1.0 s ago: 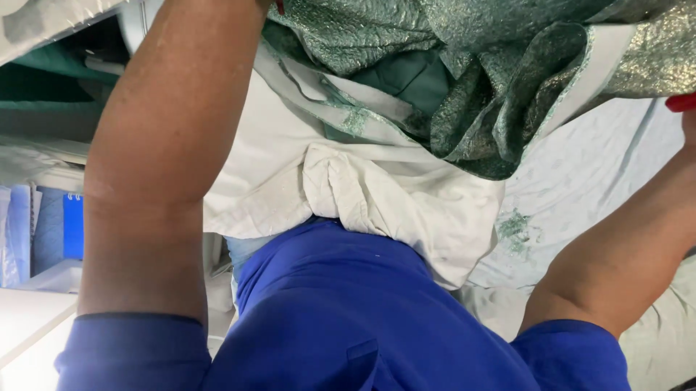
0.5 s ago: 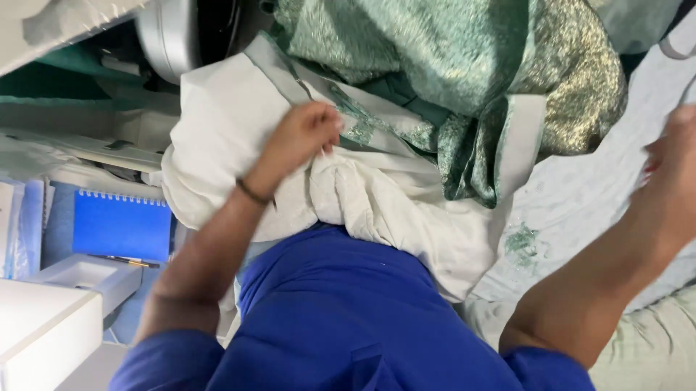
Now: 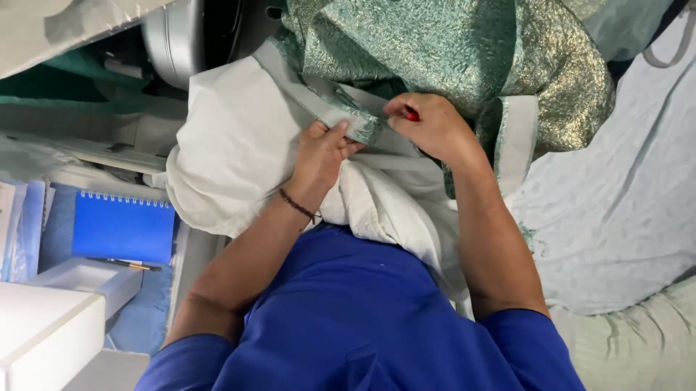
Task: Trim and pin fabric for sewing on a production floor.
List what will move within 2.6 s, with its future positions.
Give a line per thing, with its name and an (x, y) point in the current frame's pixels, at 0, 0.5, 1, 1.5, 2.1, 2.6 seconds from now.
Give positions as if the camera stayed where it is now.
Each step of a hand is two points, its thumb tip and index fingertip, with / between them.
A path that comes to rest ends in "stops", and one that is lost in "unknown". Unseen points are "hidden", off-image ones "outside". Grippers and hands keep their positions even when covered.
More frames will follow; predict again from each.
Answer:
green and gold metallic garment: (446, 65) (451, 63) (434, 71) (425, 91) (407, 74) (416, 22)
red thread snips: (410, 113) (436, 151) hidden (692, 256) outside outside
left hand: (347, 118)/(342, 119) (363, 130)/(361, 126) (359, 130)/(357, 125) (334, 143)/(328, 139) (291, 55)/(299, 63) outside
right hand: (392, 120)/(386, 108) (382, 135)/(383, 122) (511, 142)/(509, 141) (527, 224)/(534, 219) (522, 169)/(513, 169) (443, 33)/(446, 10)

